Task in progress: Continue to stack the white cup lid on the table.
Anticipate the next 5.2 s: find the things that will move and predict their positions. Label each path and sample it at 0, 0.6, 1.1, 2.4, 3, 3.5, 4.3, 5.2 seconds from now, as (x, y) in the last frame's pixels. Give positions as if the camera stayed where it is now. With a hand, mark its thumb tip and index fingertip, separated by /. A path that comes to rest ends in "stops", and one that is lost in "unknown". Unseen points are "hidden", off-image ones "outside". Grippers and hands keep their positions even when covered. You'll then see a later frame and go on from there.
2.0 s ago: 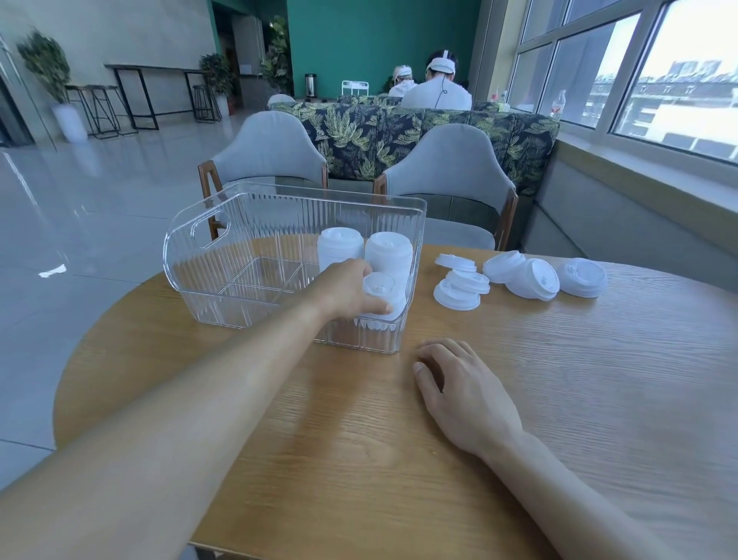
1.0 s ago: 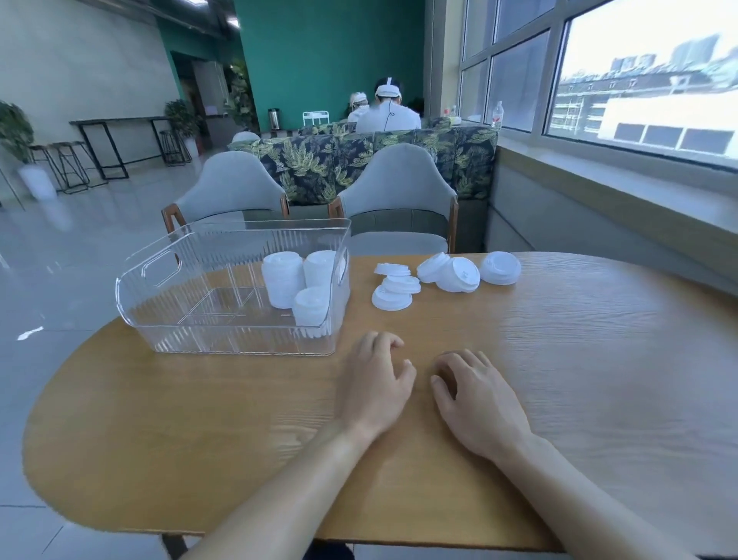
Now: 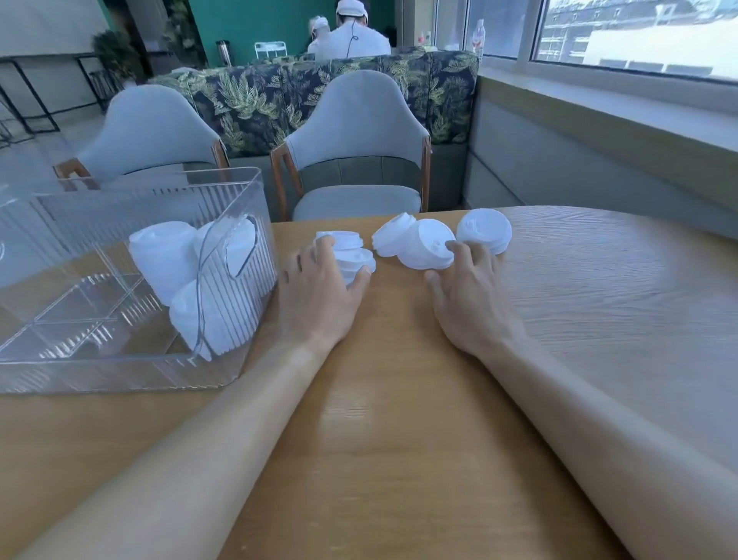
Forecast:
white cup lid: (354, 262) (355, 263) (352, 266) (379, 357) (397, 385) (396, 381) (437, 381) (477, 415)
white cup lid: (431, 242) (428, 239) (440, 256) (482, 403) (491, 445) (494, 442) (489, 447) (490, 459)
left hand: (363, 267)/(327, 245) (364, 264)/(333, 246) (360, 269)/(332, 253) (385, 384)/(353, 359) (397, 415)/(366, 381) (412, 426)/(373, 349) (460, 436)/(415, 353) (492, 476)/(466, 393)
right hand: (434, 270)/(449, 246) (413, 245)/(446, 214) (417, 262)/(451, 225) (459, 420)/(500, 339) (466, 469)/(501, 373) (490, 487)/(516, 383) (553, 439)/(538, 372) (529, 423)/(510, 404)

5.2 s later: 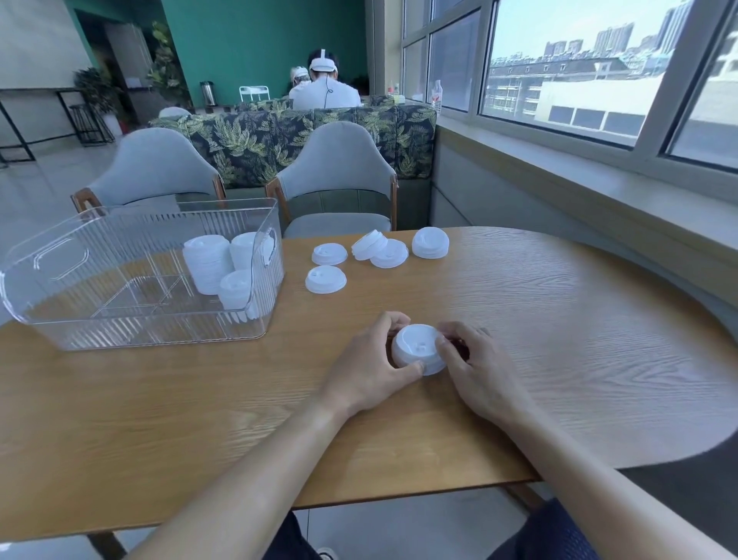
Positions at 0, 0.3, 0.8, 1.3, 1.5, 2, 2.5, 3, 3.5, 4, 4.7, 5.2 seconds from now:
white cup lid: (417, 345) (419, 348) (419, 348) (419, 346) (414, 336) (397, 306) (396, 304) (398, 309) (403, 320) (398, 325) (402, 337) (415, 348)
white cup lid: (421, 360) (421, 361) (421, 362) (418, 357) (413, 346) (396, 315) (396, 313) (397, 318) (403, 329) (398, 335) (402, 347) (415, 359)
white cup lid: (325, 279) (325, 279) (325, 279) (325, 279) (325, 279) (326, 277) (330, 278) (342, 296) (344, 300) (357, 305) (362, 310) (391, 332)
left hand: (421, 366)/(408, 325) (422, 368)/(412, 326) (422, 368)/(413, 331) (369, 321)/(366, 300) (343, 314)/(336, 289) (337, 289)/(308, 260) (342, 288)/(315, 256) (364, 302)/(319, 270) (348, 304)/(324, 270) (361, 310)/(341, 276) (377, 323)/(350, 297) (412, 346)/(381, 319)
right hand: (441, 337)/(433, 331) (439, 342)/(430, 333) (436, 342)/(429, 336) (404, 367)/(425, 312) (398, 353)/(420, 304) (383, 322)/(400, 286) (382, 320)/(400, 285) (384, 325)/(402, 290) (389, 337)/(408, 302) (387, 343)/(404, 296) (390, 356)/(408, 308) (403, 369)/(415, 317)

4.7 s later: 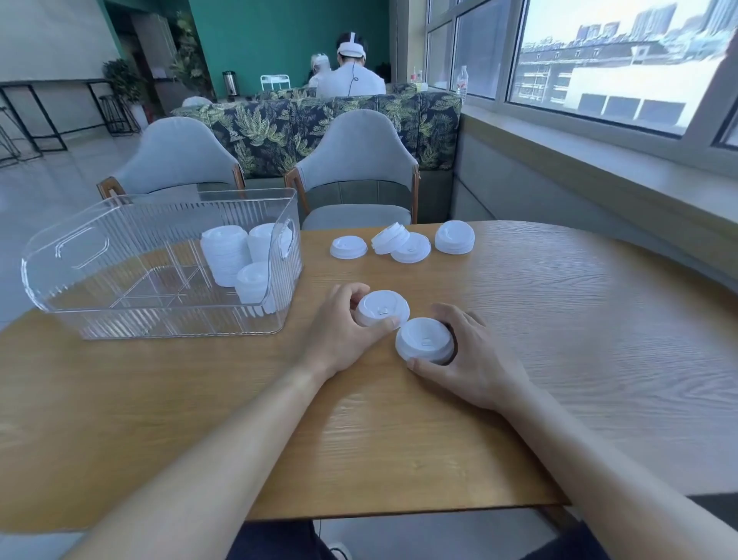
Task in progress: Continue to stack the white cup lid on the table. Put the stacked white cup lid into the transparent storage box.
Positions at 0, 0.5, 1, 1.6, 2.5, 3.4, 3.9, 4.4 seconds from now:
white cup lid: (424, 338) (438, 351) (431, 352) (428, 351) (424, 353) (321, 345) (226, 295) (249, 272)
white cup lid: (424, 349) (438, 362) (435, 364) (432, 360) (426, 363) (322, 355) (228, 305) (251, 280)
white cup lid: (382, 308) (413, 334) (430, 344) (427, 342) (423, 345) (318, 337) (222, 287) (244, 265)
left hand: (398, 322)/(369, 293) (436, 349)/(403, 319) (460, 364)/(422, 331) (452, 366)/(419, 329) (450, 363)/(419, 325) (333, 357)/(306, 311) (238, 308)/(203, 267) (254, 280)/(232, 246)
right hand: (411, 358)/(431, 307) (426, 373)/(438, 317) (461, 338)/(445, 332) (453, 340)/(441, 326) (449, 340)/(437, 326) (379, 354)/(376, 336) (293, 355)/(295, 338) (286, 333)/(287, 328)

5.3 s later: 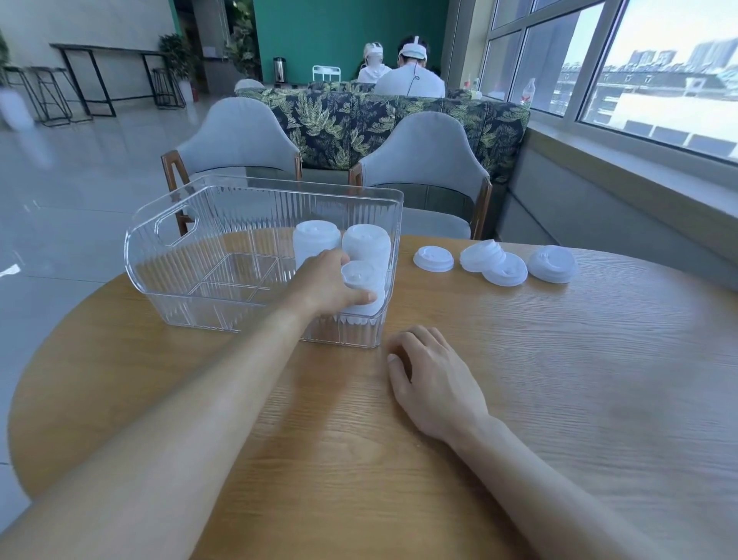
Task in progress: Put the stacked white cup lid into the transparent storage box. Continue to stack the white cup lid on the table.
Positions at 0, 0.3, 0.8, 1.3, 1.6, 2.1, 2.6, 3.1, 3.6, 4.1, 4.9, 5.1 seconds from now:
white cup lid: (482, 255) (482, 255) (482, 255) (482, 255) (482, 255) (482, 255) (487, 254) (488, 248) (496, 279) (506, 343) (509, 371) (512, 371)
white cup lid: (552, 262) (552, 262) (552, 262) (552, 262) (552, 262) (552, 262) (555, 263) (562, 261) (590, 301) (615, 391) (605, 404) (600, 401)
left hand: (375, 296)/(350, 268) (377, 295)/(349, 256) (371, 288)/(371, 271) (501, 373)/(489, 387) (524, 351)/(516, 333) (492, 268)/(485, 255) (493, 239)/(466, 237) (498, 239)/(474, 236) (515, 278)/(482, 263) (530, 344)/(488, 312) (529, 385)/(498, 336) (528, 389)/(500, 338)
right hand: (394, 354)/(392, 355) (396, 355)/(391, 354) (423, 373)/(419, 360) (540, 388)/(534, 375) (580, 366)/(574, 352) (572, 299)/(585, 281) (539, 270)/(576, 246) (546, 268)/(572, 252) (568, 311)/(601, 279) (603, 411)/(620, 350) (592, 425)/(628, 356) (594, 421)/(623, 355)

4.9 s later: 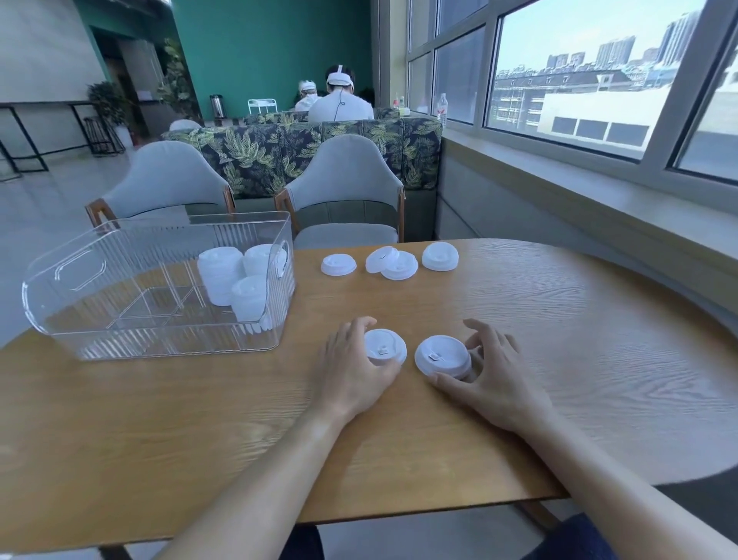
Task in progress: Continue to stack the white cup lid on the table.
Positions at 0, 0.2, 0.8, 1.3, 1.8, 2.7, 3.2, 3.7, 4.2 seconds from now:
white cup lid: (384, 348) (386, 347) (393, 338) (424, 344) (427, 352) (426, 353) (416, 340) (396, 300) (389, 290)
white cup lid: (443, 358) (441, 356) (434, 357) (434, 365) (431, 365) (428, 367) (416, 349) (395, 305) (389, 295)
left hand: (395, 355)/(372, 320) (395, 359)/(373, 322) (409, 354)/(379, 316) (431, 365)/(408, 319) (435, 375)/(417, 322) (430, 361)/(413, 323) (365, 316)/(354, 295) (349, 280)/(326, 261) (355, 264)/(324, 244)
right hand: (434, 376)/(466, 318) (439, 373)/(463, 318) (441, 370)/(450, 324) (460, 360)/(456, 330) (454, 349)/(444, 330) (444, 352)/(447, 326) (411, 358)/(430, 310) (390, 312)/(403, 282) (384, 302)/(397, 275)

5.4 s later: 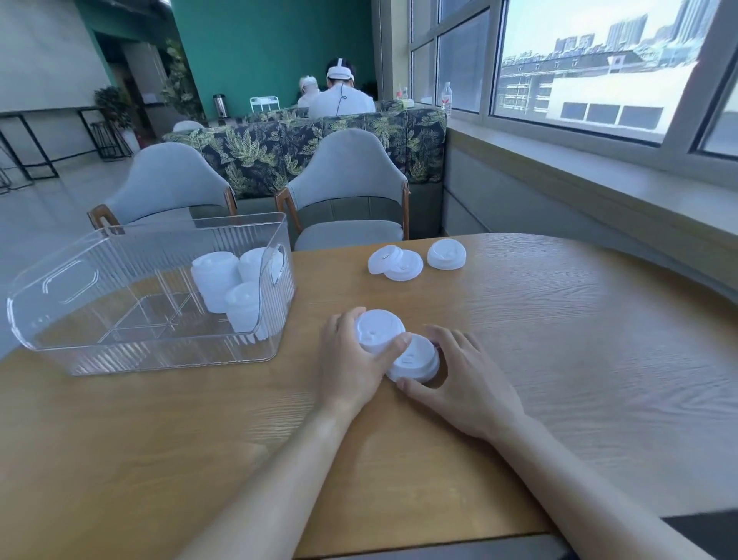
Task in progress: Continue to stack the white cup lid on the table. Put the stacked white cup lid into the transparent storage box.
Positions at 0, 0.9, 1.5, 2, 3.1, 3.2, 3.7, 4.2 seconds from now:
white cup lid: (414, 356) (411, 355) (412, 362) (411, 365) (411, 364) (410, 364) (347, 366) (229, 347)
white cup lid: (414, 368) (420, 368) (414, 373) (411, 376) (411, 374) (410, 375) (347, 377) (230, 360)
white cup lid: (378, 330) (407, 344) (412, 355) (411, 356) (412, 356) (411, 356) (343, 360) (212, 342)
left hand: (407, 336)/(364, 308) (425, 347)/(388, 321) (391, 344)/(392, 349) (400, 348)/(395, 352) (426, 384)/(402, 331) (426, 383)/(399, 331) (367, 386)/(333, 339) (244, 367)/(215, 326)
right hand: (399, 378)/(420, 328) (412, 373)/(424, 331) (404, 374)/(429, 328) (421, 357)/(429, 330) (439, 356)/(431, 360) (438, 359)/(428, 354) (412, 362)/(414, 365) (315, 376)/(322, 373)

